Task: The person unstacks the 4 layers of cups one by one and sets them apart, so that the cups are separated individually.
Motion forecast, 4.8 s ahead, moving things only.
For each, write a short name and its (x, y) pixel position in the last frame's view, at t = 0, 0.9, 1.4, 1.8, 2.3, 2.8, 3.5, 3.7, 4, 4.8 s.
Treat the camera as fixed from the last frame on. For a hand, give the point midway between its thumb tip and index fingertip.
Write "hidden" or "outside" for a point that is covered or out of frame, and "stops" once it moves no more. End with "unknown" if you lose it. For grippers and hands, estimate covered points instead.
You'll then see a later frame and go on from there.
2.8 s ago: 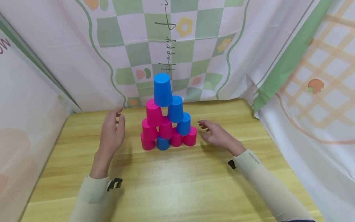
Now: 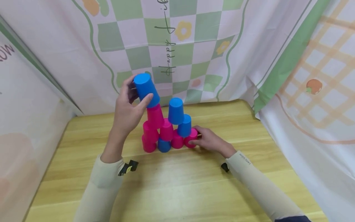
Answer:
blue plastic cup: (146, 89) (111, 102) (105, 113) (97, 121) (89, 129) (89, 134) (91, 137) (91, 138) (92, 138) (94, 136)
left hand: (153, 86) (117, 96) (110, 110) (103, 120) (95, 128) (93, 134) (94, 137) (94, 137) (95, 138) (91, 135)

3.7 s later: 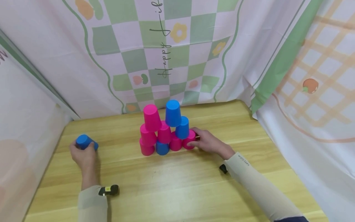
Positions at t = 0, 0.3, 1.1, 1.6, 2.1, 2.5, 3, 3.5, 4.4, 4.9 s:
left hand: (91, 141) (92, 141) (88, 138) (87, 128) (93, 121) (106, 115) (124, 112) (144, 114) (161, 114) (160, 114)

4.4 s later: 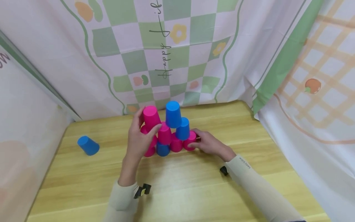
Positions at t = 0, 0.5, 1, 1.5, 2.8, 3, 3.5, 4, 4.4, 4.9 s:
pink plastic cup: (151, 117) (151, 117) (148, 116) (133, 115) (104, 127) (103, 128) (102, 133) (99, 134) (99, 136) (101, 137)
left hand: (161, 116) (159, 115) (157, 115) (141, 112) (112, 123) (111, 125) (110, 131) (107, 132) (107, 134) (109, 136)

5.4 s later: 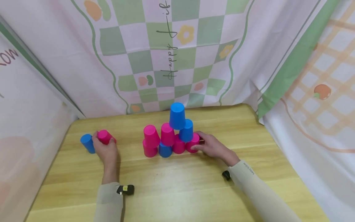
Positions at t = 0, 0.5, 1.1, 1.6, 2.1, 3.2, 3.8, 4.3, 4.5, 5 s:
left hand: (111, 134) (111, 135) (110, 135) (108, 131) (124, 120) (158, 114) (180, 110) (187, 113) stops

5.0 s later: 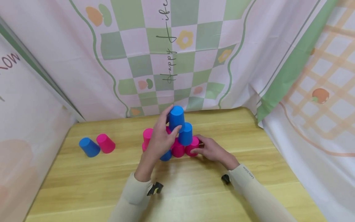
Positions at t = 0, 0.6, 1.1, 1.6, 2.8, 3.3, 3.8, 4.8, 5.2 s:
blue plastic cup: (176, 118) (177, 118) (176, 118) (164, 116) (130, 116) (125, 122) (124, 126) (122, 134) (122, 136)
left hand: (185, 116) (185, 116) (184, 116) (171, 114) (136, 114) (131, 119) (130, 123) (128, 131) (127, 133)

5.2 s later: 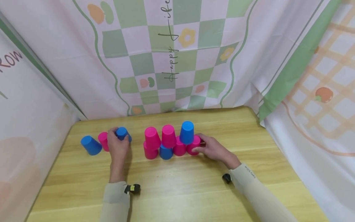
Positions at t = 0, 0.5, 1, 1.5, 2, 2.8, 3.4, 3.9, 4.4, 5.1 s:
left hand: (129, 132) (128, 132) (128, 131) (126, 127) (126, 125) (146, 124) (159, 130) (161, 132) (162, 133) (159, 131)

